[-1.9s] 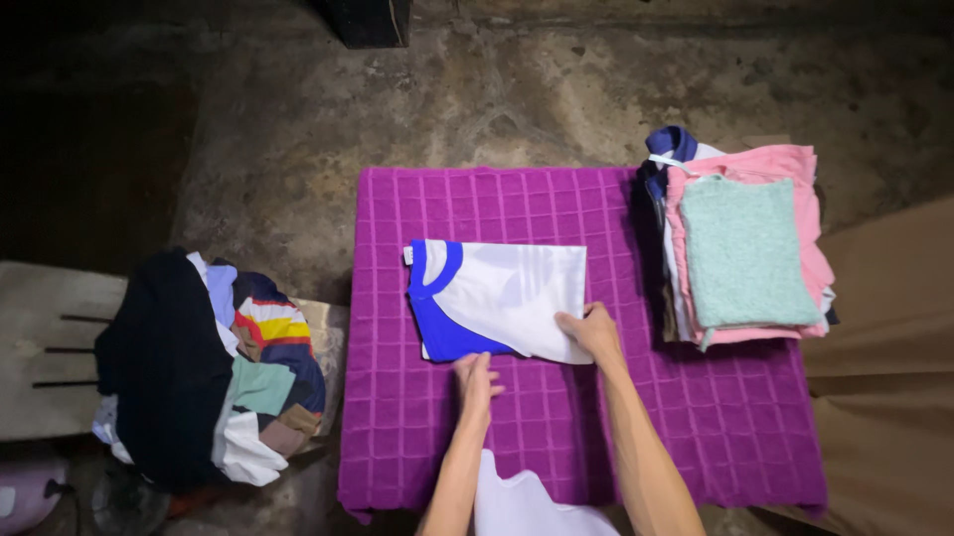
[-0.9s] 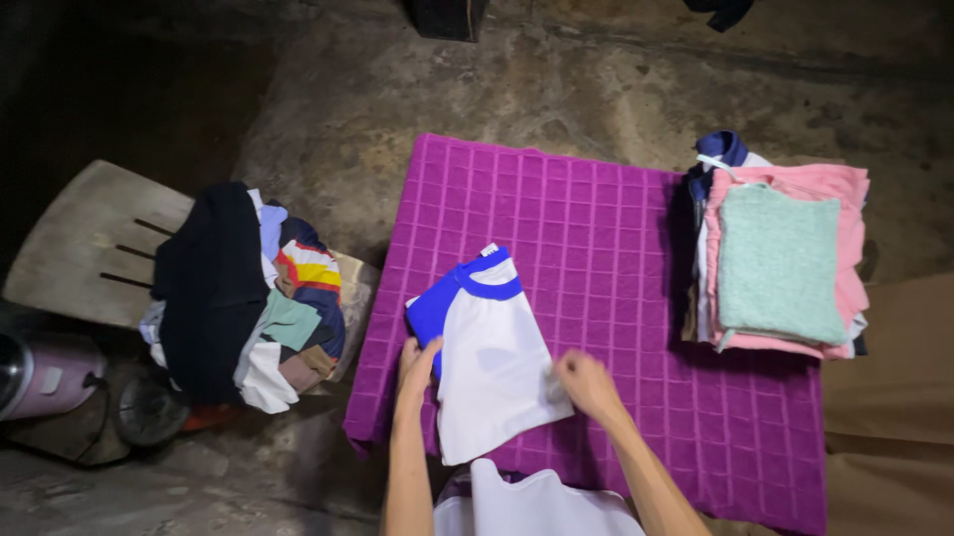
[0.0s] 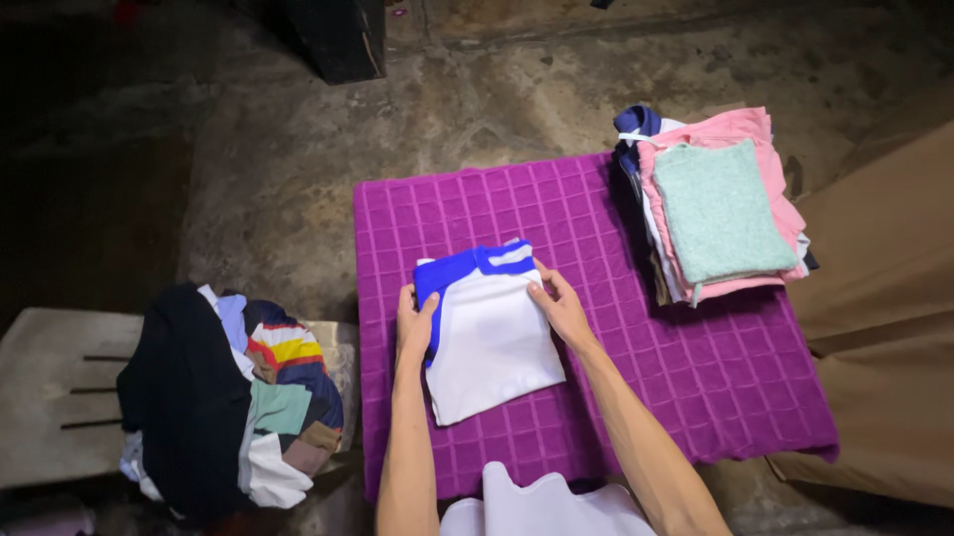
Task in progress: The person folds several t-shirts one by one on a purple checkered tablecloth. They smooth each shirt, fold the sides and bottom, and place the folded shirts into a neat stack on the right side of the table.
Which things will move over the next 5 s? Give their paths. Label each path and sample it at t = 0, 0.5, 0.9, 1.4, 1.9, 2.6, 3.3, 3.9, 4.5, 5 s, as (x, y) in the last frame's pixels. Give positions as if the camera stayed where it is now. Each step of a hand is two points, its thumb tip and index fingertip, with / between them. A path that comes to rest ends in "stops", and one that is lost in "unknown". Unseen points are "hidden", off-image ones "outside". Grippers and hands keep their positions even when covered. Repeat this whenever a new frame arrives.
white t-shirt with blue sleeves: (486, 331) (478, 318) (472, 327) (469, 323) (462, 309) (459, 319) (504, 268) (753, 193) (739, 192) (774, 176)
left hand: (435, 295)/(427, 289) (437, 323)/(425, 336) (426, 339)/(418, 348) (414, 279)/(400, 284) (460, 308)/(430, 285) (429, 310)/(413, 312) (460, 269)/(464, 262) (658, 206)/(655, 193) (661, 178)/(644, 171) (700, 190)/(664, 177)
right hand: (531, 285)/(528, 283) (528, 334)/(554, 327) (531, 347)/(545, 348) (530, 348)/(546, 343) (475, 308)/(469, 277) (490, 305)/(525, 273) (551, 247)/(549, 224) (779, 164)/(770, 124) (758, 169)/(760, 143) (797, 196)/(795, 168)

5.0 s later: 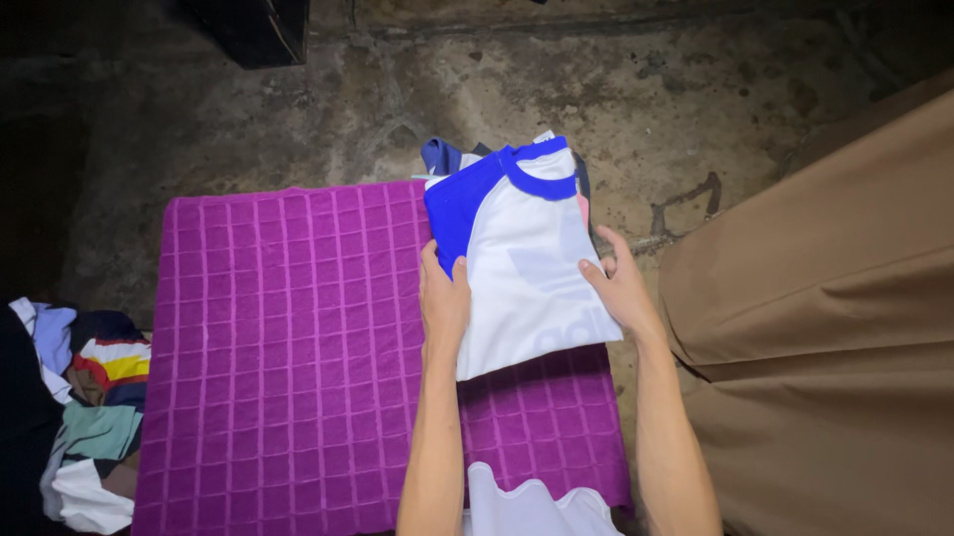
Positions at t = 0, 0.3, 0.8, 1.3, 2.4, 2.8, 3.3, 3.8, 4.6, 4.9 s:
left hand: (462, 258)/(434, 239) (457, 242)/(433, 236) (440, 184)/(424, 191) (467, 299)/(432, 296) (511, 247)/(484, 216) (474, 258)/(446, 226) (189, 373)/(151, 363) (2, 499)/outside (21, 422)/outside outside
right hand: (581, 266)/(596, 231) (581, 255)/(597, 223) (558, 181)/(572, 175) (535, 238)/(561, 202) (515, 243)/(525, 204) (507, 237)/(512, 201) (322, 279)/(315, 242) (97, 386)/(82, 358) (73, 407)/(80, 392) (97, 368)/(105, 371)

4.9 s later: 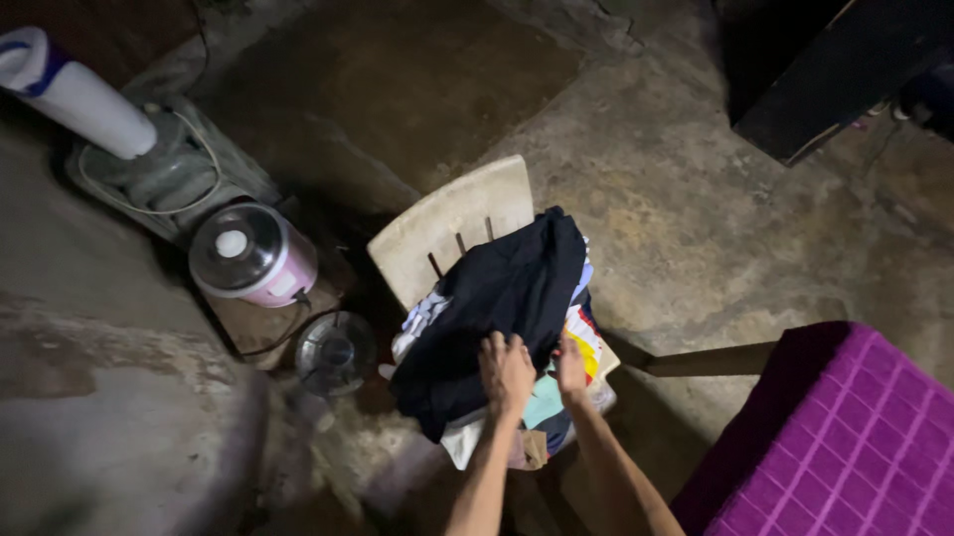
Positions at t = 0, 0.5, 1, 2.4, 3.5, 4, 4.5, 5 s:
black t-shirt: (492, 313) (496, 322) (568, 387) outside outside outside outside outside
left hand: (523, 348)/(517, 346) (524, 389)/(512, 375) (430, 379)/(417, 364) outside outside/(655, 505) outside/(662, 510) outside/(757, 522) (909, 525)/(893, 501)
right hand: (567, 339)/(556, 338) (568, 322)/(559, 314) (812, 415)/(779, 403) unknown

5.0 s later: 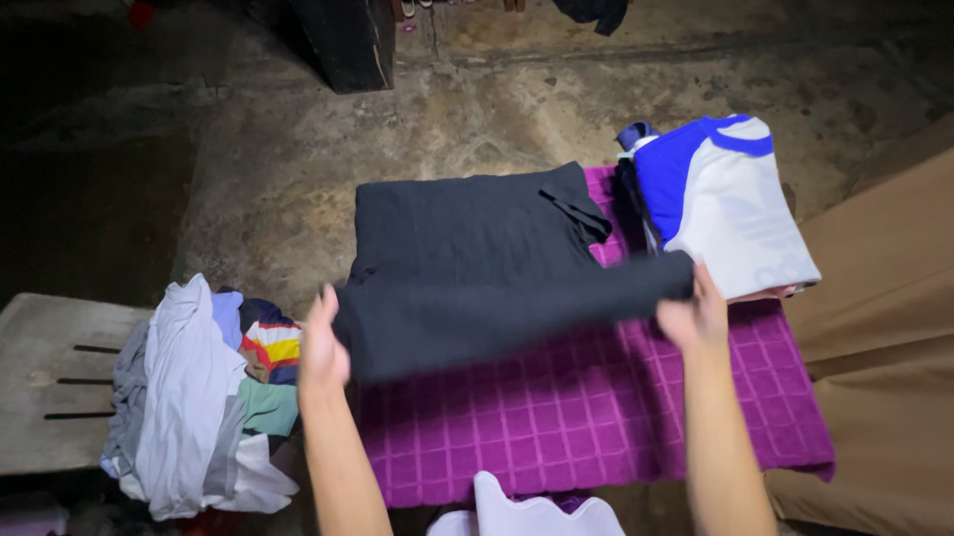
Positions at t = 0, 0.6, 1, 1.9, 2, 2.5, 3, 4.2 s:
black t-shirt: (484, 283) (517, 214) (499, 324) (496, 340) (495, 339) (494, 326) stops
left hand: (327, 288)/(344, 277) (213, 222)/(239, 187) (375, 412)/(368, 404) (362, 452)/(357, 456) (362, 411)/(355, 416) (356, 260)/(364, 281) (319, 290)/(297, 293) (374, 370)/(343, 358)
right hand: (701, 260)/(676, 248) (888, 167)/(833, 168) (693, 370)/(700, 383) (672, 423)/(687, 398) (640, 385)/(653, 359) (519, 283)/(521, 256) unknown

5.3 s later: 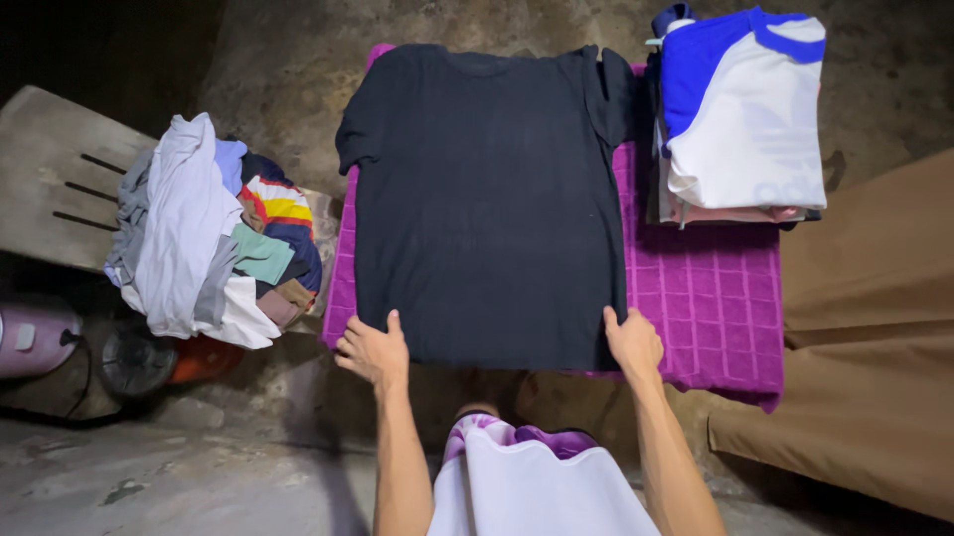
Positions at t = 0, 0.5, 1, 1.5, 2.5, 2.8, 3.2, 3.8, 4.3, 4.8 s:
black t-shirt: (486, 208) (480, 188) (487, 141) (492, 110) (489, 68) (487, 193) (488, 230) (490, 227) (483, 203) (493, 192)
left hand: (396, 317)/(354, 322) (367, 276)/(320, 252) (358, 109)/(359, 104) (364, 40)/(355, 37) (345, 64)/(337, 49) (347, 246)/(324, 234) (364, 294)/(347, 288) (378, 151)/(354, 138) (360, 128)/(344, 129) (462, 178)/(448, 149)
right hand: (608, 312)/(630, 315) (610, 261)/(606, 245) (612, 85)/(609, 80) (625, 27)/(639, 18) (651, 72)/(643, 76) (632, 244)/(636, 262) (612, 309)/(627, 314) (612, 148)/(642, 145) (626, 117)/(644, 116) (462, 171)/(469, 139)

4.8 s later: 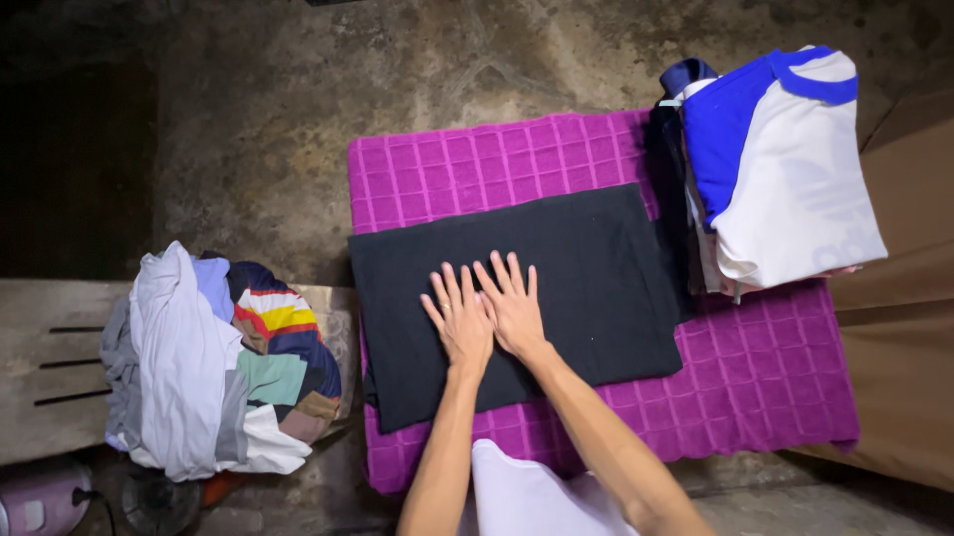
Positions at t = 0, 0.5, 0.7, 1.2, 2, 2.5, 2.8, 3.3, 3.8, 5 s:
black t-shirt: (514, 301) (503, 313) (511, 315) (511, 311) (509, 309) (504, 319) (509, 317) (514, 314) (506, 310) (558, 300)
left hand: (480, 295)/(458, 267) (396, 340)/(354, 327) (357, 377)/(327, 390) (375, 395)/(362, 383) (353, 394)/(355, 391) (310, 360)/(291, 362) (286, 382)/(272, 384) (408, 398)/(374, 405) (367, 396)/(389, 384) (504, 308)/(500, 299)
right hand: (482, 297)/(482, 261) (602, 321)/(608, 290) (623, 334)/(633, 305) (627, 348)/(633, 319) (626, 349)/(632, 318) (626, 351)/(633, 322) (622, 355)/(631, 320) (505, 344)/(509, 311) (512, 345)/(514, 312) (518, 342)/(517, 309)

